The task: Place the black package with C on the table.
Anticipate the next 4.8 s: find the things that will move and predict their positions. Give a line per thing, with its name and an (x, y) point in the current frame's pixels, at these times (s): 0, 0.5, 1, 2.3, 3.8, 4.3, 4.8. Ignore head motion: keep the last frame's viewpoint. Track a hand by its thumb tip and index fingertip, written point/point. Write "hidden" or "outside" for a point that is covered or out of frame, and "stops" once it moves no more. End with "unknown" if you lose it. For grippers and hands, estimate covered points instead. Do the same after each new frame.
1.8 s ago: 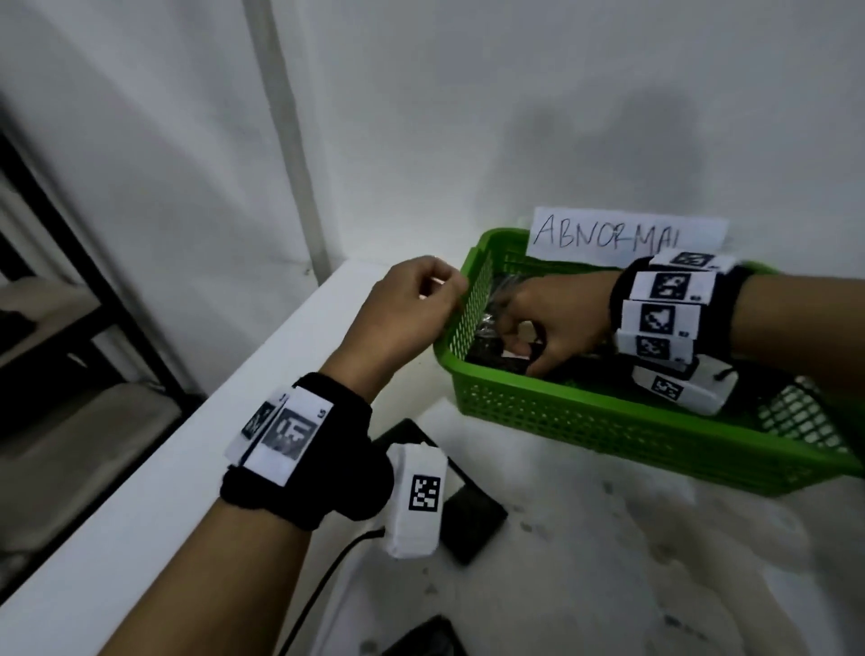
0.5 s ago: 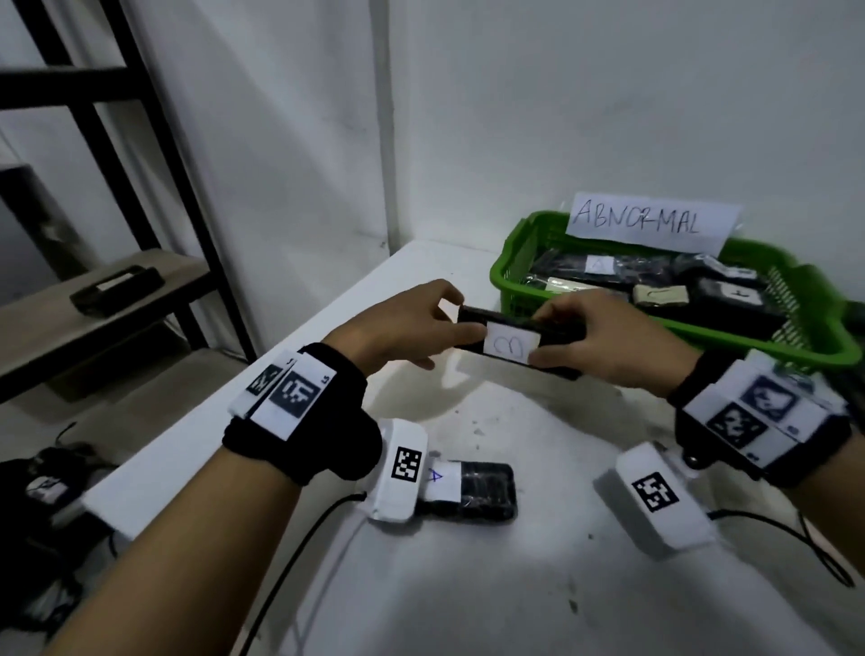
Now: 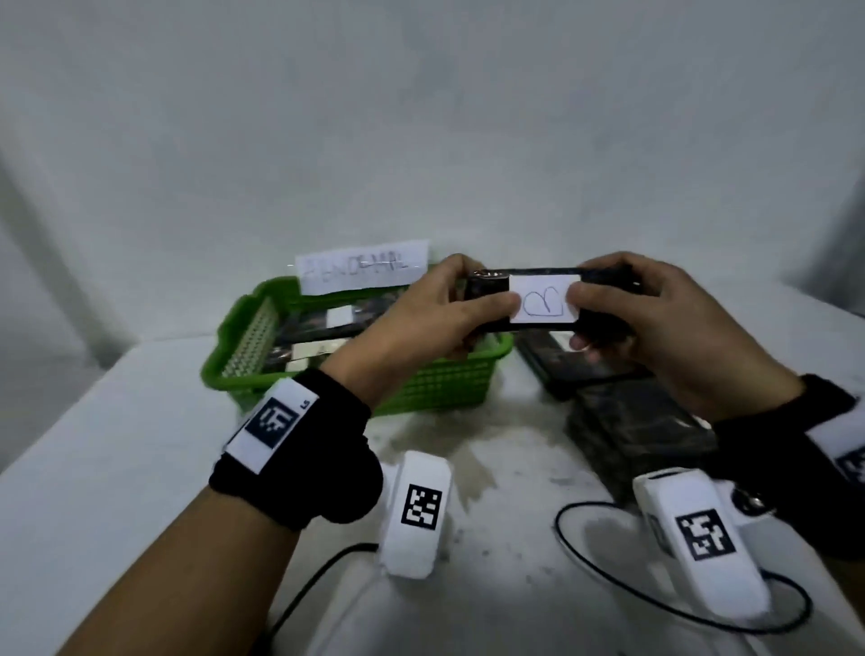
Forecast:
slim black package with B/C-like label: (547, 299) (569, 298) (496, 281) (486, 271) (505, 265) (506, 272) (514, 280)
left hand: (509, 297)/(493, 289) (548, 298)/(537, 296) (474, 266)/(468, 276) (452, 256)/(457, 266) (469, 248)/(497, 221) (496, 287)/(499, 285) (500, 321)/(495, 290)
right hand: (565, 288)/(567, 284) (583, 300)/(593, 287) (509, 257)/(517, 273) (507, 257)/(512, 253) (504, 263)/(515, 217) (496, 310)/(519, 208) (507, 275)/(521, 218)

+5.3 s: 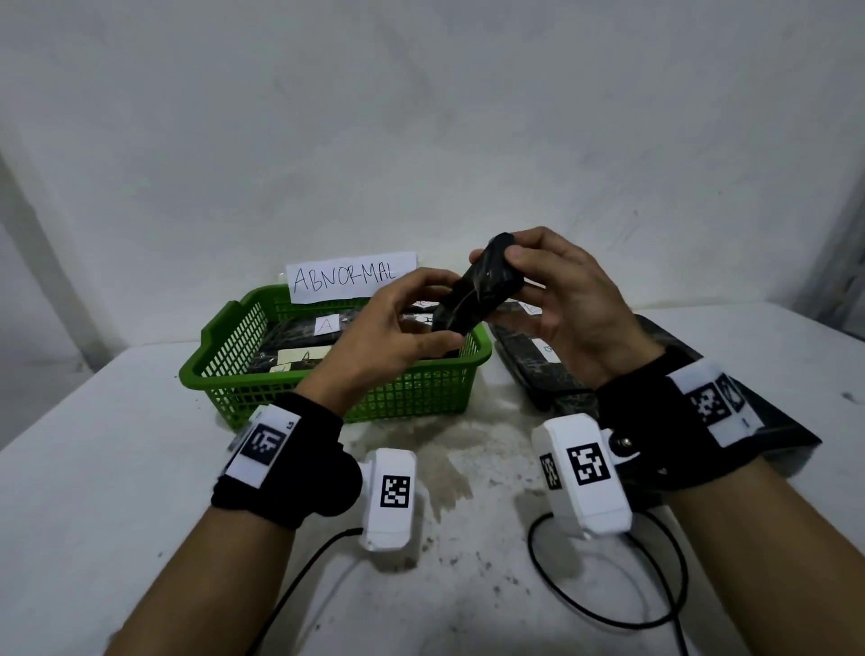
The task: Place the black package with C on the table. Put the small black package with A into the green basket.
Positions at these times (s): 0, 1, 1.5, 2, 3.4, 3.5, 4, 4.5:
slim black package with B/C-like label: (478, 287) (805, 441) (713, 534) (677, 524) hidden hidden hidden hidden
small black package with blue A label: hidden hidden hidden hidden (335, 258) (365, 256) (360, 271) (369, 265)
left hand: (463, 339)/(464, 284) (714, 436)/(723, 411) (647, 549)/(672, 544) (519, 412)/(517, 446) (296, 256)/(291, 247) (333, 260)/(326, 249) (337, 256)/(327, 256) (334, 251)/(333, 248)
right hand: (503, 255)/(505, 254) (843, 438)/(823, 439) (721, 559)/(697, 516) (561, 407)/(584, 414) (341, 269)/(354, 269) (371, 265)/(387, 267) (375, 262)/(387, 267) (384, 278)/(391, 249)

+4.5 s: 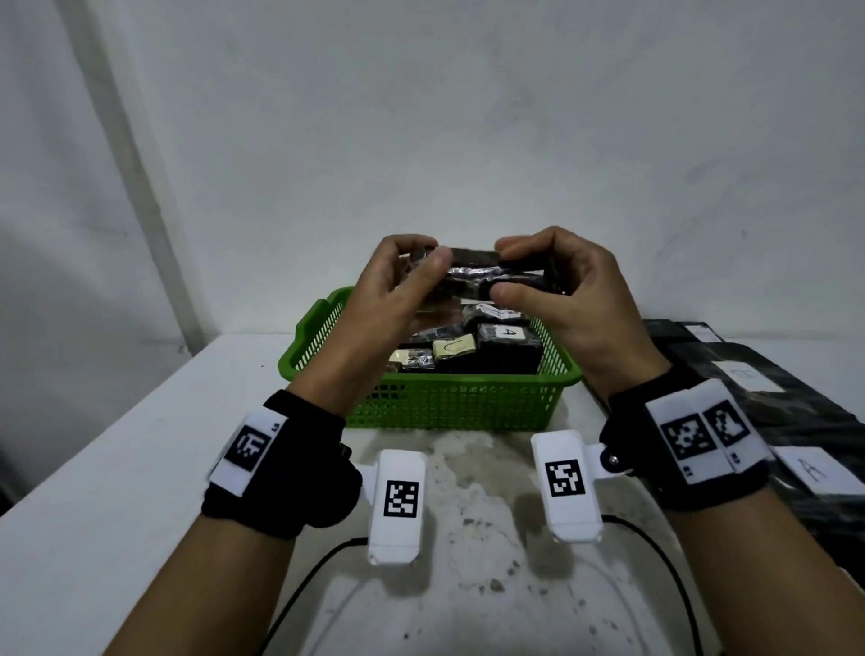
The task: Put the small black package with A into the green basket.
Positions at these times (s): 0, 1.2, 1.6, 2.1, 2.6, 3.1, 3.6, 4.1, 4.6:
small black package with blue A label: (480, 275) (477, 290) (485, 275) (511, 281) (497, 276) (497, 285) (477, 288) (469, 275) (505, 283)
left hand: (448, 259)/(443, 255) (451, 285)/(451, 286) (442, 277)/(471, 258) (456, 251)/(478, 262) (479, 295)/(476, 276) (476, 310)/(479, 287) (464, 301)/(462, 273) (456, 276)/(457, 269) (472, 299)/(484, 273)
right hand: (493, 289)/(505, 261) (488, 275)/(492, 272) (508, 262)/(524, 241) (508, 284)/(500, 261) (505, 281)/(531, 215) (490, 291)/(500, 261) (479, 290)/(482, 264) (474, 315)/(485, 253) (499, 283)/(510, 244)

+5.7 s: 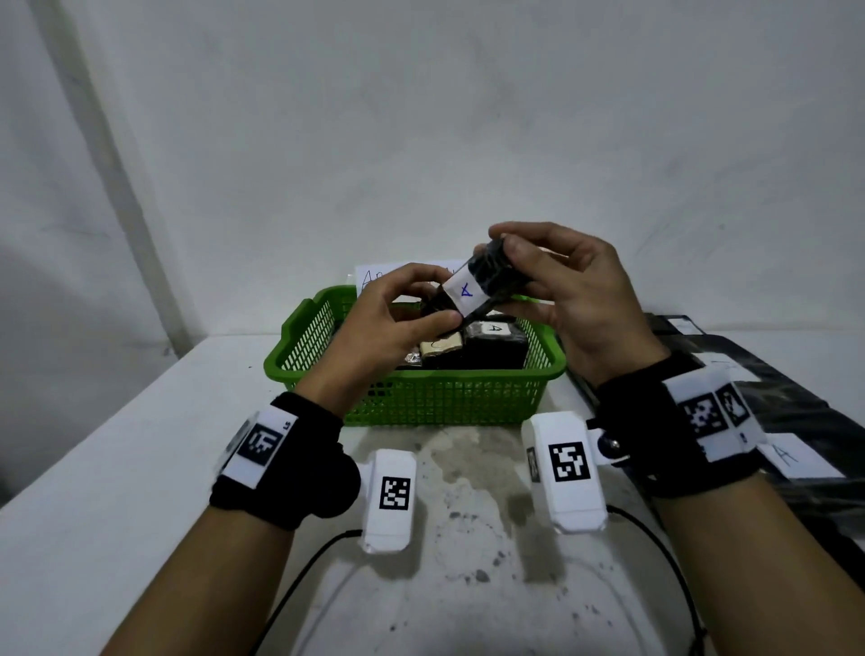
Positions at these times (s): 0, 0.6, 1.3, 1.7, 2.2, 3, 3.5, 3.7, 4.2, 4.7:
small black package with blue A label: (470, 287) (469, 287) (488, 280) (479, 297) (437, 304) (424, 359) (410, 373) (415, 373) (434, 374) (434, 374)
left hand: (458, 318)/(458, 282) (446, 308)/(448, 275) (430, 273)/(442, 273) (429, 285)/(435, 281) (373, 270)/(386, 290) (358, 330)/(354, 343) (354, 330)/(351, 342) (356, 334)/(352, 347) (364, 343)/(352, 358) (370, 351)/(341, 376)
right hand: (509, 241)/(494, 235) (485, 278)/(491, 277) (489, 280)/(505, 272) (481, 314)/(487, 285) (444, 321)/(444, 298) (433, 370)/(435, 349) (429, 374)/(432, 378) (421, 381)/(435, 369) (408, 317)/(429, 326) (416, 198)/(435, 224)

